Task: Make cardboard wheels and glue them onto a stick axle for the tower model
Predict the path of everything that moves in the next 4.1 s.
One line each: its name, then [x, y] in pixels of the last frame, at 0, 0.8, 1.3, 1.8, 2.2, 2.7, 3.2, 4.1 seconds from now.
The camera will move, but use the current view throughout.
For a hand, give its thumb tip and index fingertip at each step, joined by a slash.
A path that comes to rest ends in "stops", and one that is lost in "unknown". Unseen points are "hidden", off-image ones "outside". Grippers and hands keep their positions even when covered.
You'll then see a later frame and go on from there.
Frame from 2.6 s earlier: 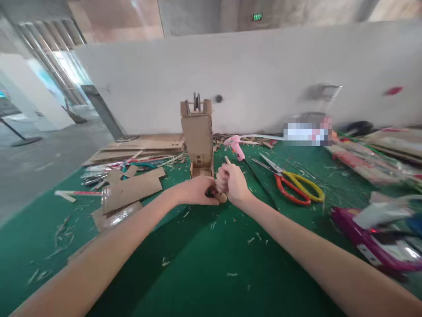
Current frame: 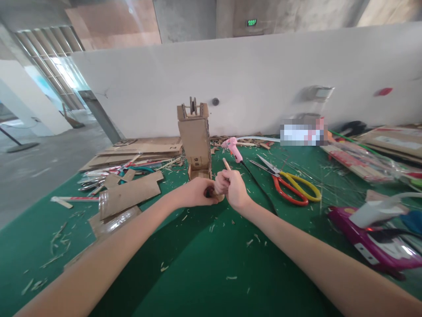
small round cardboard wheel: [219, 197] [217, 198] [213, 183] [219, 171] [218, 172] [220, 178] stops
left hand: [217, 202]/[216, 200] [219, 203]/[217, 201] [216, 187]/[210, 184] [217, 165]/[220, 168] [214, 171]/[216, 169] [221, 179]/[222, 182] [224, 180]/[225, 184] [226, 181]/[227, 186]
right hand: [220, 174]/[230, 185] [219, 178]/[229, 189] [223, 183]/[226, 187] [220, 185]/[219, 191] [230, 174]/[225, 170] [219, 172]/[224, 176] stops

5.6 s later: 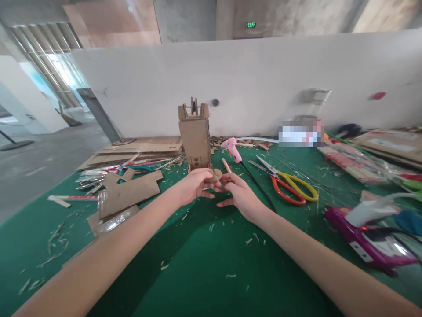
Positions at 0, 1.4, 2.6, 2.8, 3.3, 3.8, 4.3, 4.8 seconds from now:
small round cardboard wheel: [216, 175] [215, 174] [224, 183] [216, 173] [215, 175] [214, 181] [214, 185] [213, 188]
thin metal piercing tool: hidden [215, 177] [230, 186] [228, 176] [230, 178] [225, 182] stops
left hand: [215, 177]/[219, 177] [213, 179]/[220, 174] [222, 177]/[233, 186] [217, 168]/[223, 175] [214, 168]/[218, 173] [221, 188]/[220, 194] [220, 196]/[223, 191] [150, 180]/[148, 173]
right hand: [223, 185]/[220, 180] [223, 179]/[226, 192] [234, 175]/[243, 190] [236, 171]/[241, 184] [237, 169]/[246, 187] [234, 181]/[238, 187] [236, 185]/[237, 186] [233, 187]/[234, 187]

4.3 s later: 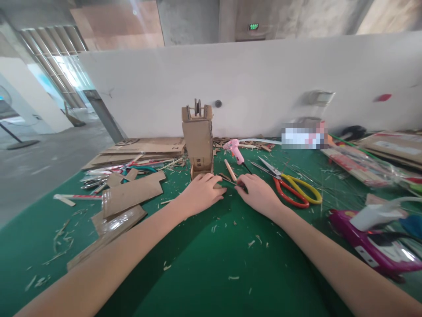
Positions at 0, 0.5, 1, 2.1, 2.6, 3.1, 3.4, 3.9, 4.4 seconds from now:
notched cardboard sheet: [133, 194] [135, 192] hidden [198, 154] [188, 141] [182, 139] [191, 140] stops
scissors with red and yellow handles: [289, 185] [289, 185] [289, 185] [282, 177] [269, 195] [258, 191] [251, 188] [250, 190] [252, 192]
left hand: [222, 197]/[225, 192] [152, 180]/[150, 173] unknown
right hand: [237, 187]/[239, 188] [235, 188]/[235, 188] [236, 186]/[237, 185] [290, 188]/[290, 182] [266, 211]/[276, 214] unknown

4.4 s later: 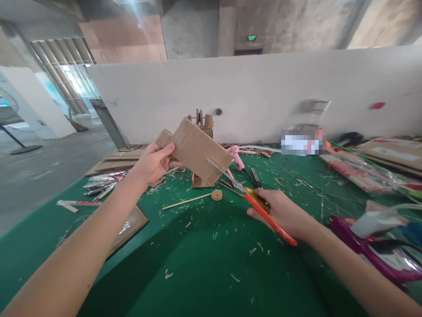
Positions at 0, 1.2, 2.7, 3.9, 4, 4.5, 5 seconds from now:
notched cardboard sheet: [198, 151] [201, 149] [203, 150] [138, 113] [162, 117] [183, 135] [175, 159]
scissors with red and yellow handles: [253, 199] [253, 200] [258, 204] [263, 200] [255, 200] [255, 204] [265, 195]
left hand: [175, 146]/[177, 146] [177, 143]/[179, 143] [179, 143]/[182, 141] [126, 114]/[125, 112] [136, 114]/[132, 110] [158, 126]/[158, 123] [172, 131]/[167, 131]
right hand: [246, 210]/[257, 209] [246, 209]/[260, 214] [248, 215]/[258, 219] [252, 213]/[264, 221] [247, 215]/[259, 220] [246, 218]/[249, 216] [258, 201]/[249, 208]

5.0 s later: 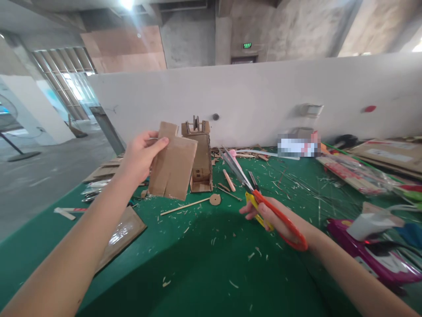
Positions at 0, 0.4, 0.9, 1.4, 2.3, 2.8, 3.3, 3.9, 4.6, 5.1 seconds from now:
notched cardboard sheet: [173, 165] [211, 212] [244, 178] [205, 141] [219, 146] [220, 146] [221, 146] [222, 145] [216, 153] [209, 151]
scissors with red and yellow handles: [260, 199] [261, 194] [298, 178] [264, 191] [259, 197] [261, 197] [262, 197] [264, 197] [260, 205] [252, 205]
left hand: [169, 138]/[164, 138] [223, 181]/[217, 177] [221, 196]/[226, 188] [204, 170]/[203, 172] [215, 177]/[217, 179] [213, 177]/[214, 182] [212, 177]/[214, 185] [213, 176]/[217, 177] [197, 156]/[192, 155] [189, 149]/[183, 151]
right hand: [254, 205]/[246, 212] [242, 198]/[239, 206] [264, 179]/[266, 182] [254, 197]/[254, 197] [249, 206]/[249, 206] [252, 206]/[249, 206] [252, 203]/[258, 211] [252, 204]/[271, 213] [253, 212]/[251, 227] [249, 211]/[241, 225]

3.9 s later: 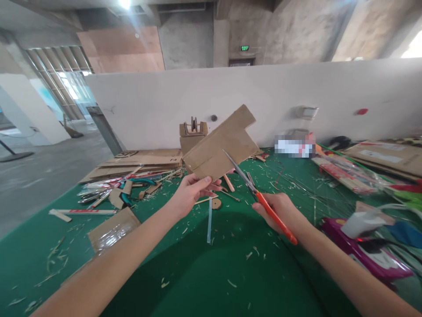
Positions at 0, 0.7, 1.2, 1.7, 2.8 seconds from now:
notched cardboard sheet: [221, 146] [214, 154] [208, 152] [176, 132] [169, 110]
scissors with red and yellow handles: [261, 197] [257, 205] [250, 206] [274, 182] [283, 191]
left hand: [211, 177]/[215, 177] [196, 157]/[191, 156] [188, 150]/[182, 152] [163, 139]/[153, 139] [171, 141]/[165, 137]
right hand: [250, 204]/[269, 213] [251, 211]/[248, 227] [247, 210]/[239, 225] [261, 186]/[272, 201] [231, 164]/[232, 161]

